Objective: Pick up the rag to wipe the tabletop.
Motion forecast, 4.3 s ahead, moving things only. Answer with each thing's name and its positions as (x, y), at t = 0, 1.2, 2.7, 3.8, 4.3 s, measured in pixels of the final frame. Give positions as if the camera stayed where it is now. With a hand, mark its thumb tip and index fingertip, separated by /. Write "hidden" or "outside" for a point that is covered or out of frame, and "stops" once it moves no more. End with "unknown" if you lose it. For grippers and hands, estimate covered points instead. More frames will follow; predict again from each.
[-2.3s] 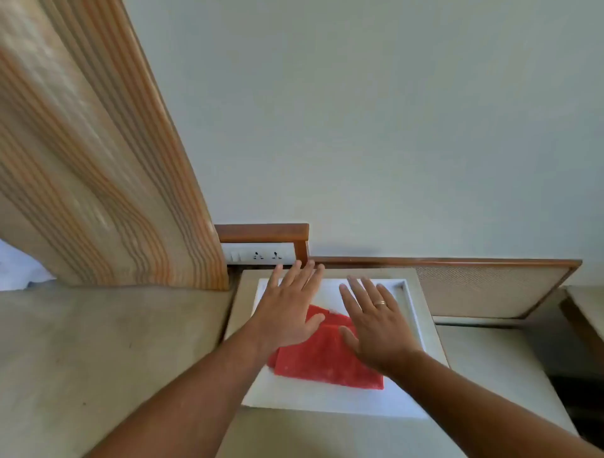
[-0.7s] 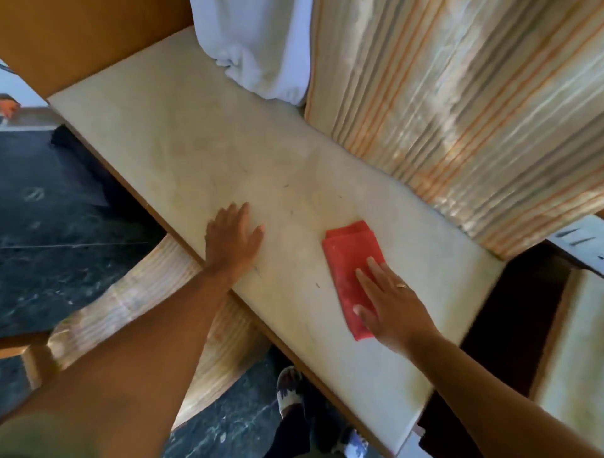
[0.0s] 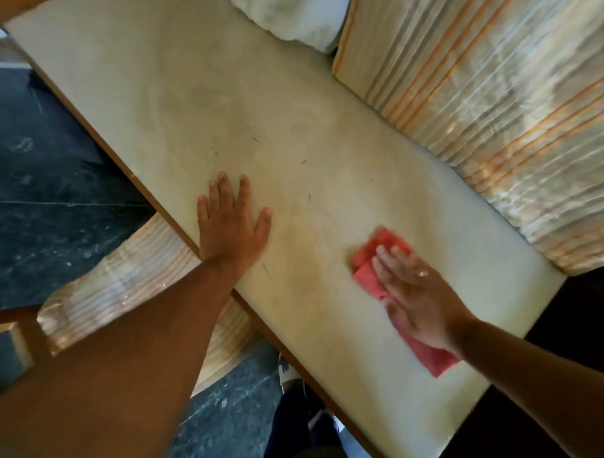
red rag: (408, 302) (348, 324) (314, 263) (321, 178) (273, 231)
left hand: (265, 209)/(240, 178) (263, 210)/(239, 178) (236, 199)/(209, 168) (195, 128)/(179, 102) (195, 127)/(179, 101)
right hand: (385, 296)/(377, 258) (313, 318)/(306, 286) (297, 253)/(287, 231) (312, 164)/(313, 140) (266, 223)/(253, 204)

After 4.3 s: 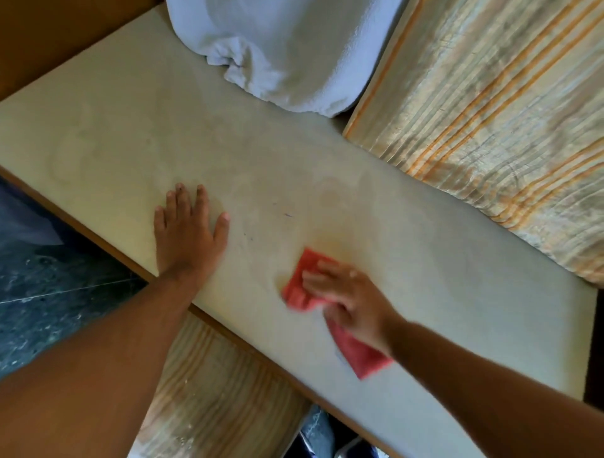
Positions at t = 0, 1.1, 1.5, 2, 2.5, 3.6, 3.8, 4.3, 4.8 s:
red rag: (340, 314) (399, 308) (338, 274) (339, 236) (292, 238) (247, 315) (346, 248) (382, 274) (362, 388)
left hand: (222, 214)/(196, 189) (223, 215)/(197, 187) (222, 215)/(198, 188) (202, 202)/(173, 170) (161, 183)/(138, 161) (158, 183)/(137, 159) (159, 182)/(138, 159) (162, 183)/(139, 160) (267, 244)/(241, 208)
right hand: (325, 304)/(306, 286) (376, 302)/(366, 266) (330, 270)/(311, 250) (312, 217)/(317, 188) (274, 223)/(262, 207) (213, 326)/(196, 286) (324, 248)/(308, 213) (355, 270)/(352, 234) (329, 406)/(308, 355)

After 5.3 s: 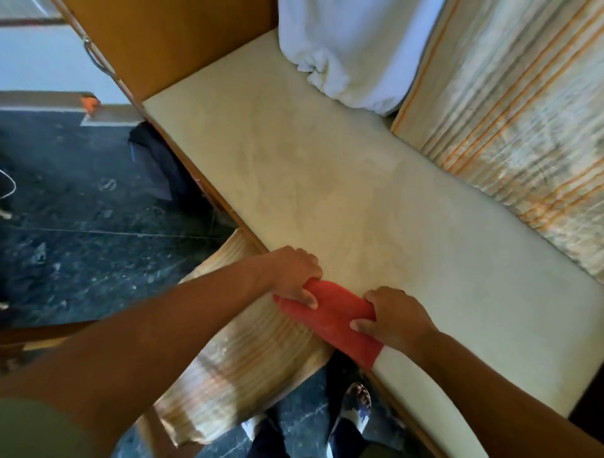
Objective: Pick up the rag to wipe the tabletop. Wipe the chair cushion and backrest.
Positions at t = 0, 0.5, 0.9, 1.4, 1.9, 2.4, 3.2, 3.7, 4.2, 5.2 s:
red rag: (332, 318) (209, 304) (232, 283) (219, 287) (218, 357) (243, 265) (256, 276) (256, 302) (245, 326) hidden
left hand: (321, 307)/(311, 285) (182, 302)/(181, 291) (188, 294)/(181, 277) (180, 288)/(178, 278) (183, 287)/(169, 275) (209, 284)/(206, 267) (232, 266)/(228, 249) (229, 266)/(222, 250) (177, 292)/(173, 280) (176, 304)/(162, 290)
right hand: (346, 323)/(363, 310) (232, 293)/(238, 291) (220, 308)/(214, 288) (203, 294)/(200, 282) (207, 361)/(200, 362) (230, 277)/(228, 265) (258, 269)/(253, 272) (244, 308)/(238, 293) (240, 304)/(243, 315) unknown

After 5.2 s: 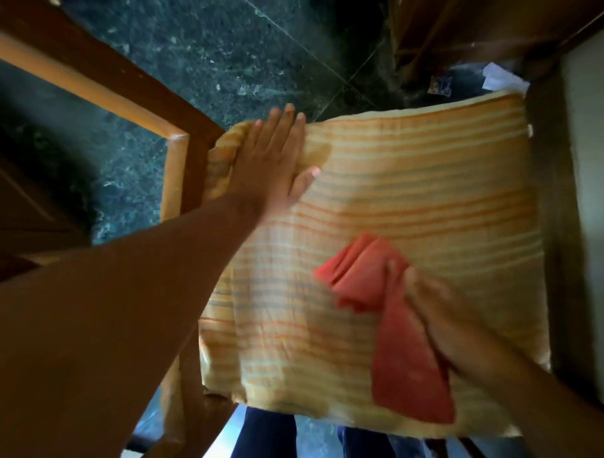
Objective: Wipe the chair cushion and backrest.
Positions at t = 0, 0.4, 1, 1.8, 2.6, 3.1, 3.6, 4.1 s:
red rag: hidden hidden (489, 255) (432, 455) hidden hidden hidden hidden
left hand: (311, 165)/(296, 120) (301, 168)/(303, 129) (286, 258)/(247, 222) (279, 259)/(256, 200) unknown

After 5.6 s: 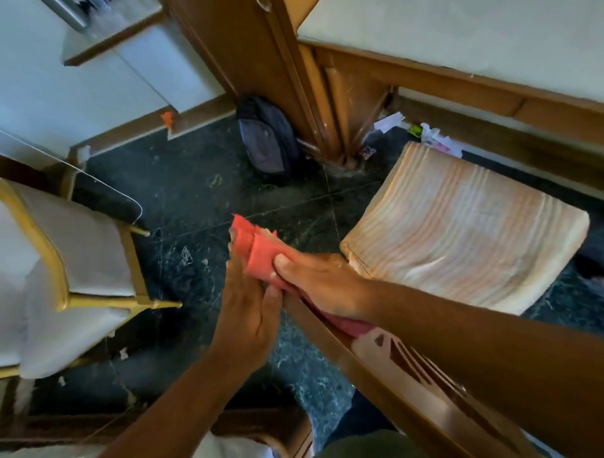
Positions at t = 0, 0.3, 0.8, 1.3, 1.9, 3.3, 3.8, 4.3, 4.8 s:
red rag: (288, 274) (306, 273) (284, 247) (325, 323) outside (282, 333) (246, 251) (242, 248) (297, 314)
left hand: (280, 278)/(262, 243) (275, 282)/(242, 238) (275, 277)/(246, 234) (269, 215)/(251, 169) (295, 204)/(296, 164) (279, 276)/(309, 240) (278, 266)/(267, 257) (280, 254)/(269, 253) (322, 312)/(337, 278)
right hand: (278, 259)/(268, 241) (289, 258)/(275, 255) (273, 231)/(263, 235) (313, 350)/(291, 310) outside (299, 337)/(349, 280) (344, 339)/(397, 282) (340, 336)/(403, 281) (358, 390)/(395, 321)

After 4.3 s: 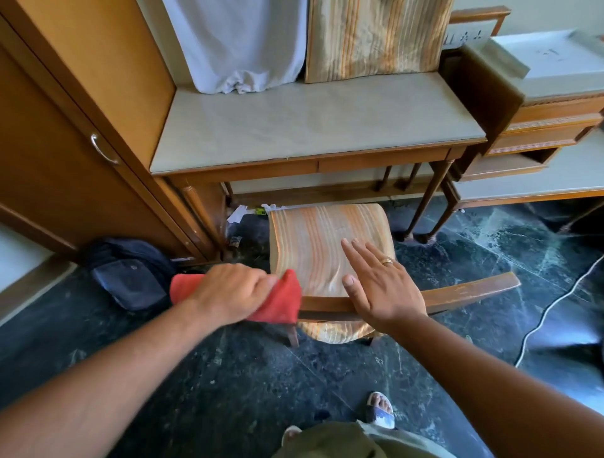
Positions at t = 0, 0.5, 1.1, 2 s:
red rag: (241, 296) (309, 303) (340, 267) (546, 185)
left hand: (276, 271)/(257, 292) (325, 280)/(315, 266) (326, 254)/(316, 257) (537, 182)/(536, 173)
right hand: (346, 272)/(347, 238) (374, 269)/(360, 248) (363, 254)/(365, 256) (573, 180)/(564, 183)

